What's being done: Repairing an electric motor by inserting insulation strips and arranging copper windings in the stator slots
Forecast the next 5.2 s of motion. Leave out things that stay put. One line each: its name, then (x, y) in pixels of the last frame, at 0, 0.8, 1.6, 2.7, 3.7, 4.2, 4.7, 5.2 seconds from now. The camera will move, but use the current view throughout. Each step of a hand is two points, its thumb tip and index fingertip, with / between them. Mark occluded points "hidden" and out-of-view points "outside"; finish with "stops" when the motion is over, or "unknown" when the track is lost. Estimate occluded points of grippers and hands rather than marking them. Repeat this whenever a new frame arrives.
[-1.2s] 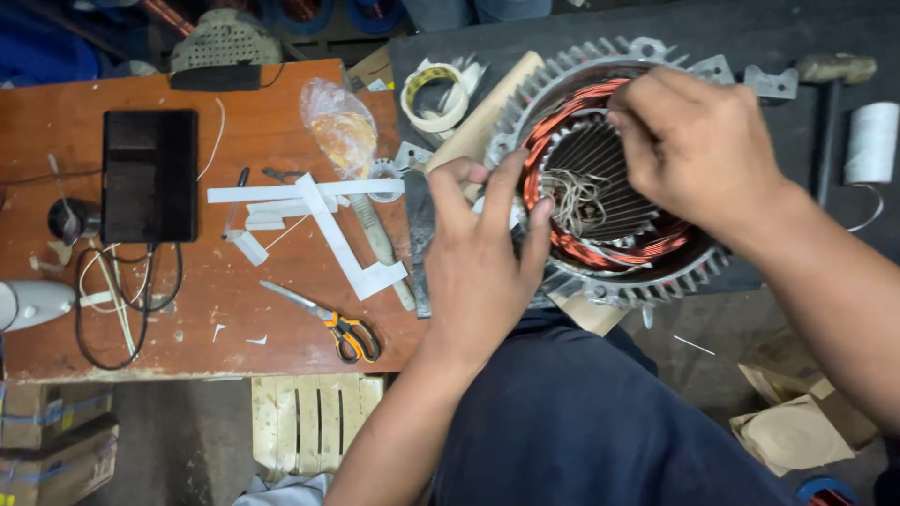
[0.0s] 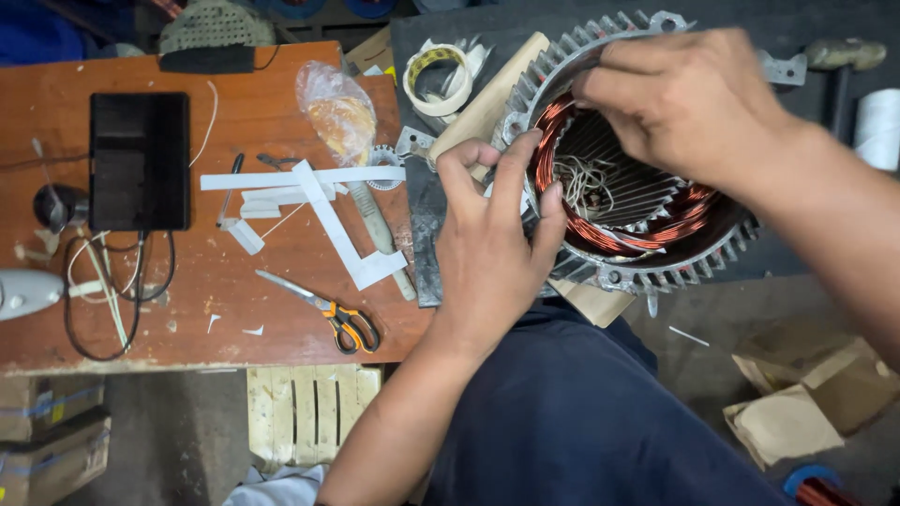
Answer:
white insulation paper piece: hidden hidden hidden hidden hidden (479, 326) (436, 252) (501, 292)
left hand: (555, 193)/(535, 136) (549, 107)/(548, 100) (542, 159)/(530, 133) (561, 154)/(562, 156) (558, 151)/(544, 130) (494, 292)/(481, 264) (452, 240)/(450, 228) (526, 289)/(522, 289)
right hand: (614, 90)/(593, 98) (591, 78)/(604, 80) (577, 96)/(555, 95) (594, 92)/(569, 99) (609, 98)/(577, 95) (766, 8)/outside (718, 167)/(708, 148) (721, 225)/(733, 184)

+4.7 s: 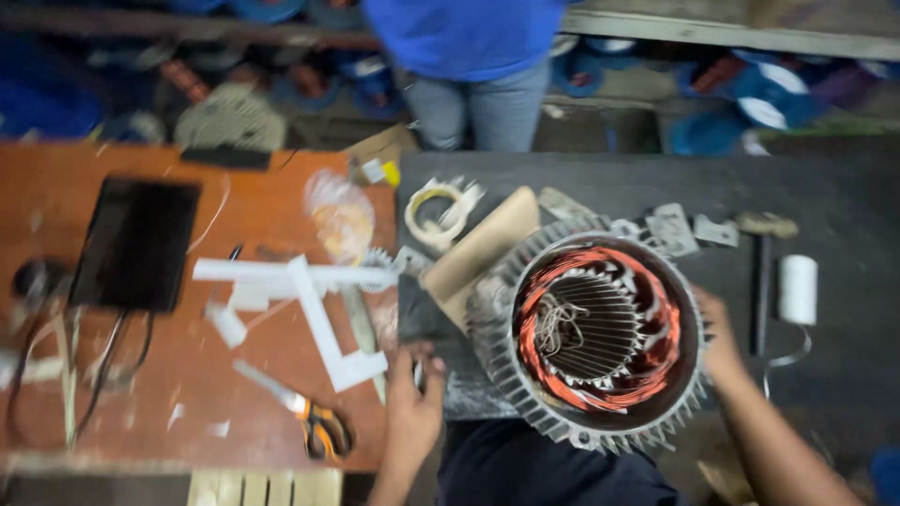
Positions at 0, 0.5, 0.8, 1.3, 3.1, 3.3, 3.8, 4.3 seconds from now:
motor stator with copper windings: (593, 330) (593, 330) (593, 330) (589, 324) (558, 350) (570, 349) (610, 367) (610, 367)
folded brown cardboard sheet: (475, 256) (475, 256) (602, 399) (598, 400) (487, 456) (490, 447) outside outside
white insulation paper piece: (418, 374) (475, 409) (524, 437) (528, 418) hidden hidden hidden (497, 432)
left hand: (434, 364)/(433, 351) (498, 409)/(495, 406) (551, 429)/(537, 417) (558, 405)/(551, 399) (448, 395)/(444, 379) (452, 379)/(442, 373) (433, 388)/(434, 398) (479, 425)/(501, 346)
right hand: (668, 313)/(659, 296) (674, 353)/(683, 318) (649, 334)/(649, 319) (615, 336)/(624, 320) (628, 294)/(614, 303) (630, 332)/(627, 319) (676, 296)/(687, 266) (511, 440)/(532, 427)

